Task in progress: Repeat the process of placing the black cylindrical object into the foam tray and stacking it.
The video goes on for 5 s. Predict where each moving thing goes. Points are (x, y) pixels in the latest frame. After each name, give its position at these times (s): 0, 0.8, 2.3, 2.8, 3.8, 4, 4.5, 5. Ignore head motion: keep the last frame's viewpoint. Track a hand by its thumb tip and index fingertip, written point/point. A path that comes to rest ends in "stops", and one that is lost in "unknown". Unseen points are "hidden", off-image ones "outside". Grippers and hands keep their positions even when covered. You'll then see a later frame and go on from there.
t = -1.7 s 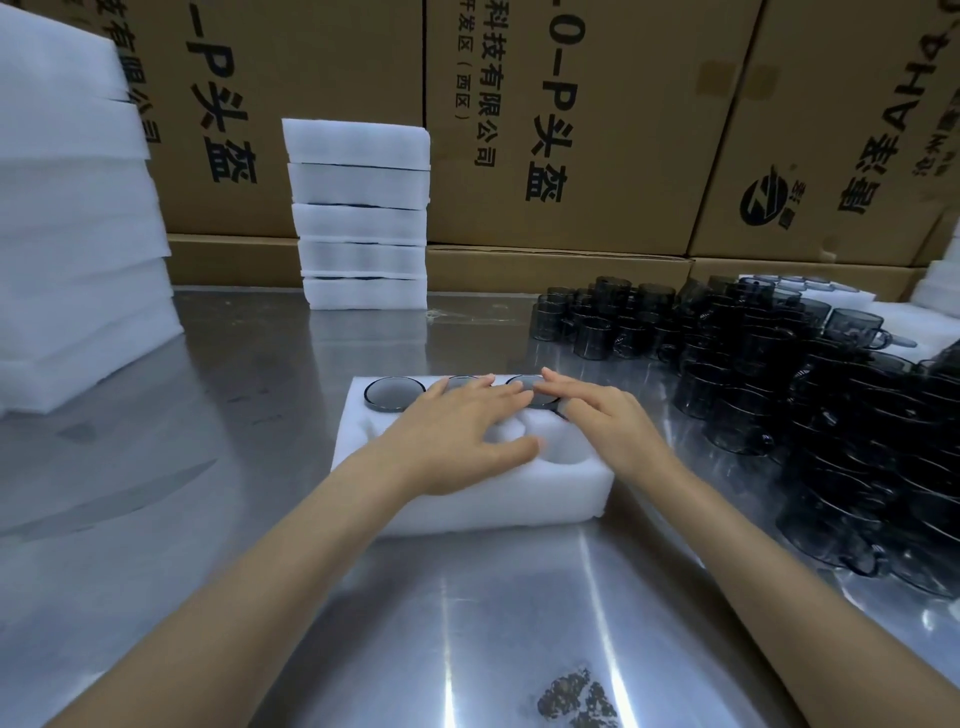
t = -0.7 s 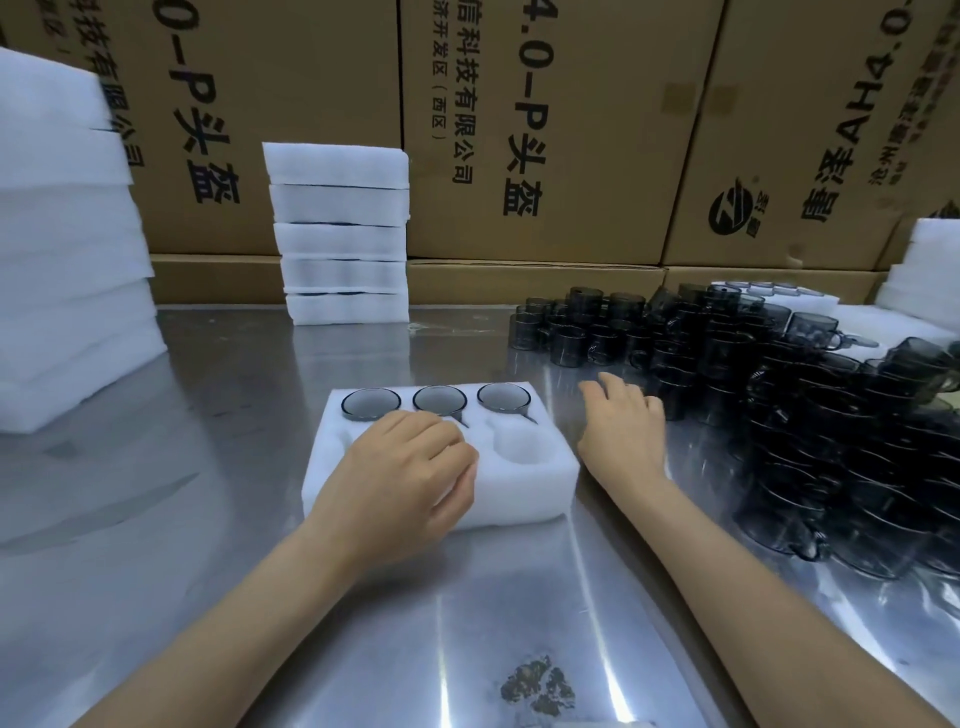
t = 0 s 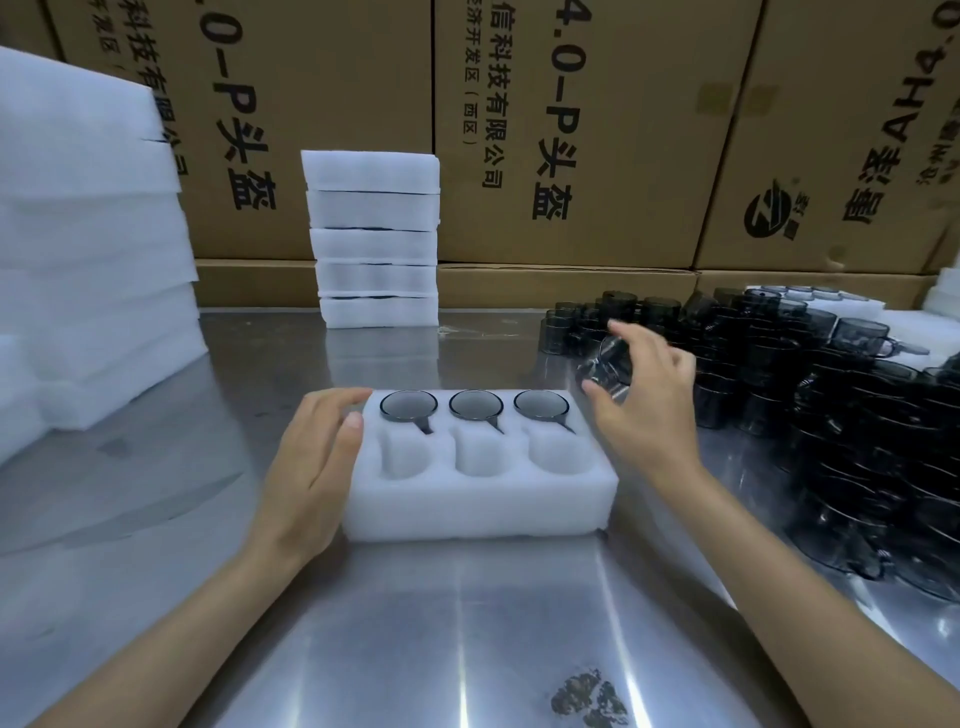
dark glass cup: (610, 369) (398, 444) (393, 460) (401, 447) stops
dark glass cup: hidden hidden hidden hidden (649, 405) (623, 342) (470, 416) (476, 428)
left hand: (355, 413)/(386, 396) (348, 410)/(386, 389) (364, 468)/(381, 460) (378, 475)/(386, 449) (419, 495)/(404, 469) stops
right hand: (588, 379)/(609, 321) (393, 461)/(363, 404) (416, 473)/(383, 422) (458, 402)/(444, 387) (638, 396)/(648, 398) (615, 341)/(615, 349) (438, 434)/(473, 446) (426, 429)/(493, 455)

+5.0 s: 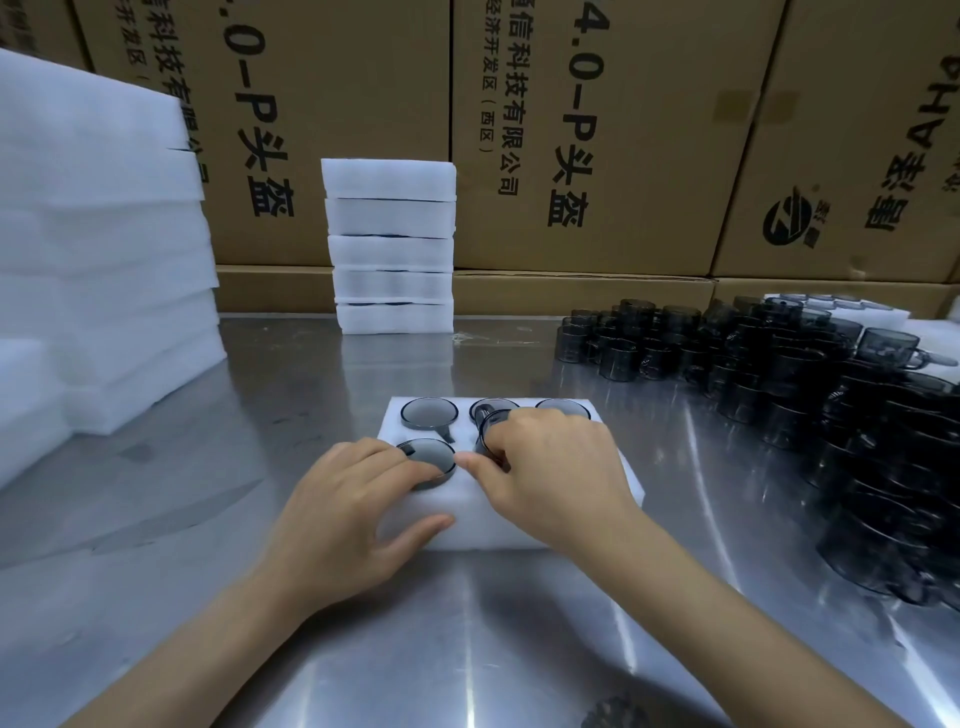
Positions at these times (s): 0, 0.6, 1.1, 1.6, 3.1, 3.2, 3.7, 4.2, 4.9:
dark glass cup: (502, 440) (508, 450) (501, 465) stops
dark glass cup: hidden hidden hidden hidden (618, 364) (591, 386) (589, 447) (587, 445) (594, 458)
left hand: (449, 509)/(431, 480) (492, 514)/(497, 422) (484, 526)/(483, 465) (485, 520)/(482, 470) (485, 500)/(486, 470) (484, 502)/(486, 470) (480, 504)/(486, 471) (479, 505)/(487, 472) (581, 520)/(575, 441)
right hand: (451, 440)/(519, 468) (540, 443)/(507, 392) (516, 462)/(489, 418) (497, 467)/(487, 424) (619, 391)/(628, 318) (591, 409)/(591, 345) (566, 412)/(601, 445) (553, 447)/(558, 412) (618, 457)/(581, 395)

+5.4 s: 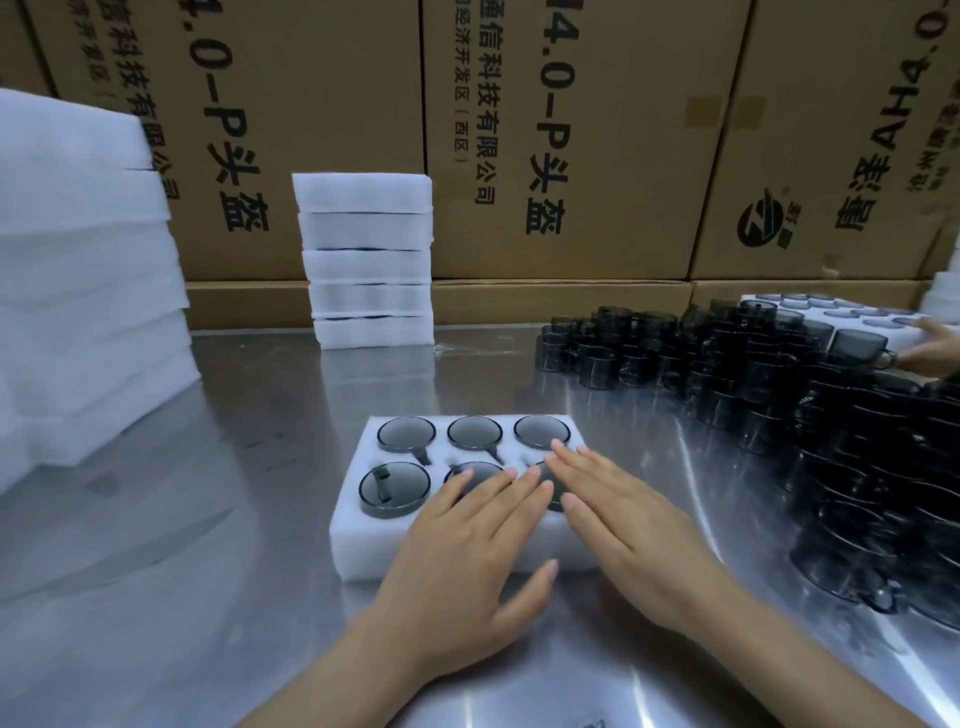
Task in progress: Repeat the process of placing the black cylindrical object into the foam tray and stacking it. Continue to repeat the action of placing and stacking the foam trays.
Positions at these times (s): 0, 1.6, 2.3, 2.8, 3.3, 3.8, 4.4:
white foam tray: (471, 494) hidden hidden (362, 153) stops

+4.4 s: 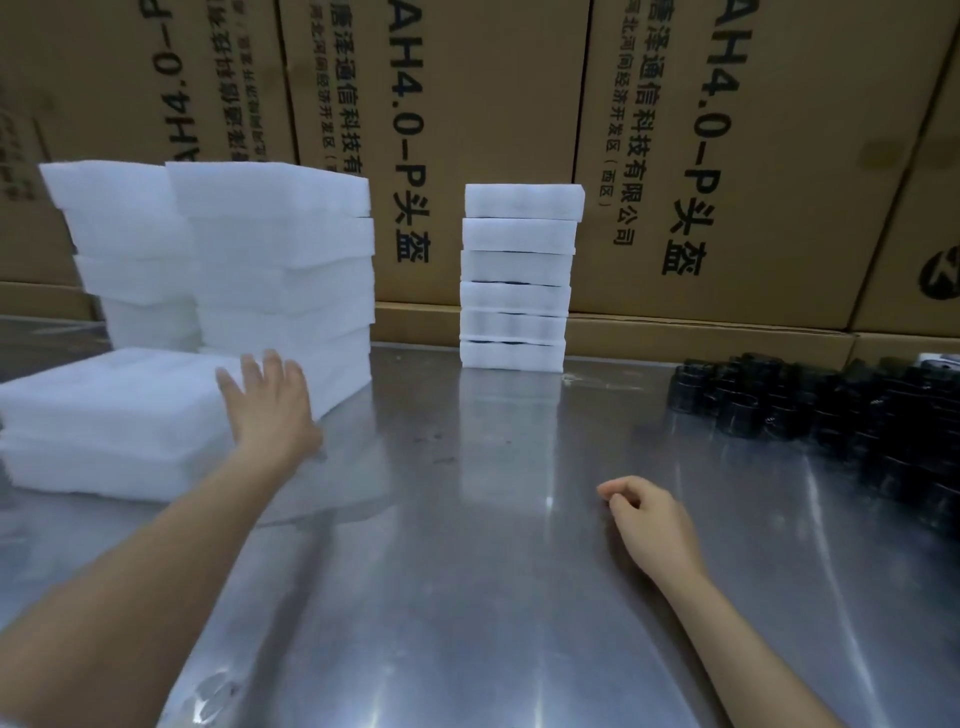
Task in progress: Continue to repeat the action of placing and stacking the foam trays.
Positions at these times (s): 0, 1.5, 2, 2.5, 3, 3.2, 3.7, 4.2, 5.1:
white foam tray: (132, 399) (632, 504) (654, 525) (668, 521) (672, 520) (670, 521) (676, 523) stops
dark glass cup: hidden hidden hidden hidden (733, 437) (728, 441) (731, 386) (593, 431) (597, 450)
left hand: (312, 416)/(285, 361) (521, 412)/(506, 380) (558, 448)/(552, 430) (570, 471)/(560, 421) (574, 470)/(565, 424) (564, 470)/(561, 429) (569, 469)/(558, 429) (578, 472)/(581, 438) (582, 472)/(572, 431)
right hand: (620, 496)/(597, 489) (704, 448)/(682, 465) (761, 443)/(739, 452) (733, 431)/(751, 393) (731, 424)/(741, 427) (723, 438)/(737, 447) (724, 333)/(742, 374) (576, 418)/(589, 420) (596, 446)/(587, 406)

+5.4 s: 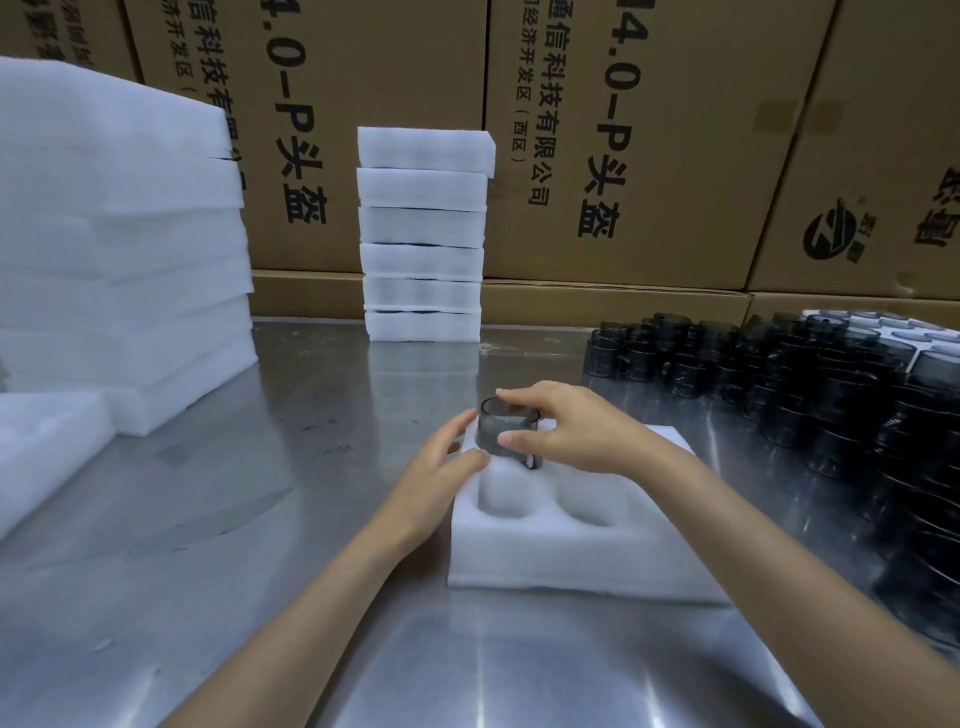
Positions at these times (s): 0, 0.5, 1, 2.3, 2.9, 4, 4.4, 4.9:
dark glass cup: hidden hidden hidden (673, 397) (602, 377) (579, 430) (586, 434) (586, 443)
left hand: (487, 453)/(486, 405) (472, 447)/(496, 409) (473, 452)/(493, 442) (488, 463)/(489, 408) (488, 462)/(492, 408) (488, 455)/(485, 397) (585, 471)/(582, 404) (559, 476)/(574, 441)
right hand: (496, 429)/(491, 383) (552, 442)/(518, 399) (545, 432)/(520, 415) (664, 395)/(656, 412) (632, 385)/(625, 423) (606, 415)/(609, 429) (621, 437)/(584, 394) (642, 427)/(616, 419)

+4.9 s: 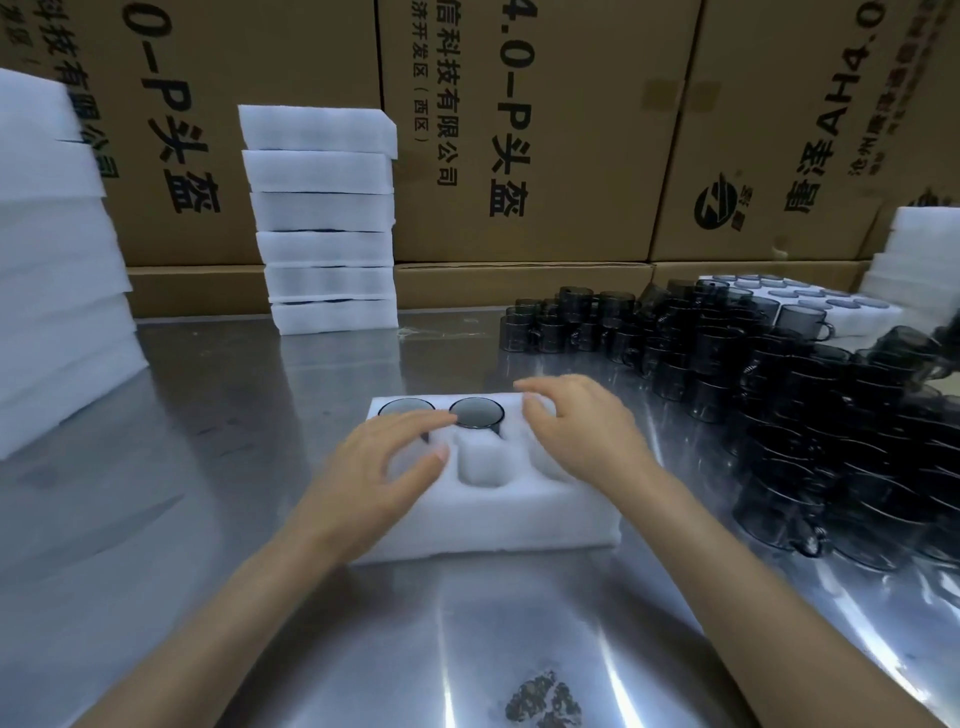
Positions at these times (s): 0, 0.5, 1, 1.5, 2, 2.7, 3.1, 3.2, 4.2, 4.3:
dark glass cup: hidden hidden hidden (636, 442) (598, 373) (550, 394) (550, 399) (550, 399) (549, 409) (550, 412)
left hand: (445, 447)/(463, 413) (423, 444)/(445, 429) (422, 445)/(444, 429) (424, 444)/(445, 430) (426, 443)/(446, 434) (427, 445)/(446, 436) (458, 434)/(469, 395) (509, 441)/(503, 376) (561, 452)/(541, 400) (551, 454)/(538, 406)
right hand: (532, 394)/(511, 389) (653, 431)/(665, 436) (616, 411)/(603, 416) (616, 440)/(648, 406) (576, 339)/(591, 347) (515, 397)/(531, 367) (573, 363)/(561, 328) (579, 381)/(559, 338) (565, 392)/(559, 374) (598, 386)/(601, 362)

